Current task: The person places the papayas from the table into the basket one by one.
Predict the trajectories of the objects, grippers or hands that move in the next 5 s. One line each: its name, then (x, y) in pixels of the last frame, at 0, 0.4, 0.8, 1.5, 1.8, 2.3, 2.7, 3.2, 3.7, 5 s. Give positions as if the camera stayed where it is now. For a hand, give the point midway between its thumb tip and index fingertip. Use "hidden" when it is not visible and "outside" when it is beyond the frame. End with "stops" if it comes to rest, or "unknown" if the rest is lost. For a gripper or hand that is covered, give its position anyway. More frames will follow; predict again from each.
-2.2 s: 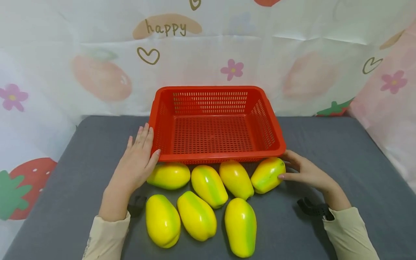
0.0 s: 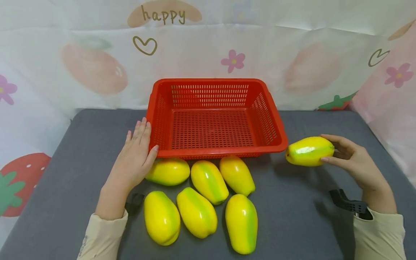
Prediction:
yellow-green papaya: (310, 151) (314, 145) (315, 139) (290, 130) (278, 119) (261, 106) (249, 103) (236, 100) (223, 103) (221, 123)
right hand: (311, 147) (315, 141) (316, 136) (292, 126) (281, 115) (264, 103) (252, 98) (238, 96) (225, 99) (221, 119)

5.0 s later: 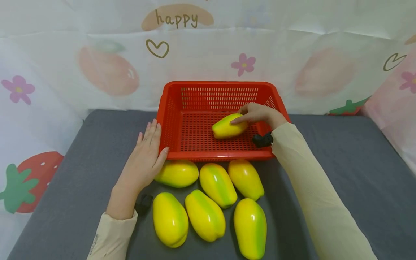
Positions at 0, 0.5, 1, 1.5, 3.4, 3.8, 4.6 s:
right hand: (230, 121) (232, 117) (238, 111) (244, 113) (253, 176) (251, 173) (247, 171)

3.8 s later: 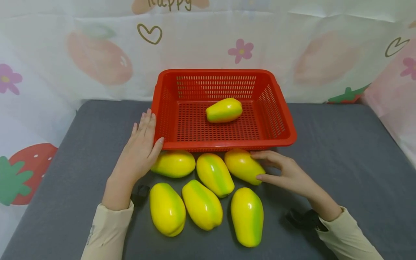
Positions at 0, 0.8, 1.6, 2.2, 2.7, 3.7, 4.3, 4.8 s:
yellow-green papaya: (244, 167) (243, 165) (246, 166) (250, 164) (252, 165) (256, 164) (262, 156) (258, 140)
right hand: (248, 164) (245, 162) (246, 162) (251, 161) (252, 162) (257, 161) (263, 155) (260, 140)

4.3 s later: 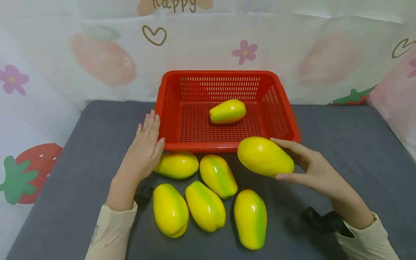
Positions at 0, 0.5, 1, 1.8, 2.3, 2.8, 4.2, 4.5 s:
yellow-green papaya: (265, 157) (261, 141) (255, 130) (236, 116) (228, 109) (225, 103) (227, 127) (227, 133)
right hand: (267, 156) (264, 142) (257, 130) (239, 116) (231, 109) (229, 103) (226, 123) (225, 124)

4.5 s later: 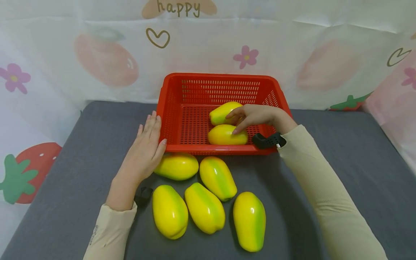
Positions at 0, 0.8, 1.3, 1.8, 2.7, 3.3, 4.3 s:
right hand: (226, 127) (227, 124) (232, 124) (248, 140) (261, 182) (257, 201) (244, 203)

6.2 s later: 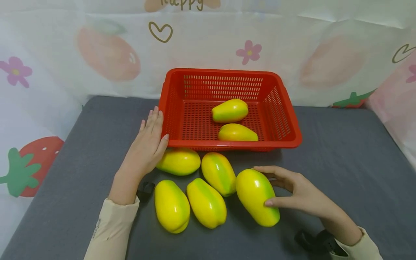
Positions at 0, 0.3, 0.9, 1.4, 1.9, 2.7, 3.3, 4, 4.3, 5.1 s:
yellow-green papaya: (257, 197) (253, 186) (244, 165) (234, 145) (225, 129) (206, 116) (200, 109) (197, 110) (196, 119) (199, 127)
right hand: (253, 180) (249, 170) (242, 151) (234, 133) (225, 118) (208, 106) (201, 100) (195, 102) (192, 109) (192, 111)

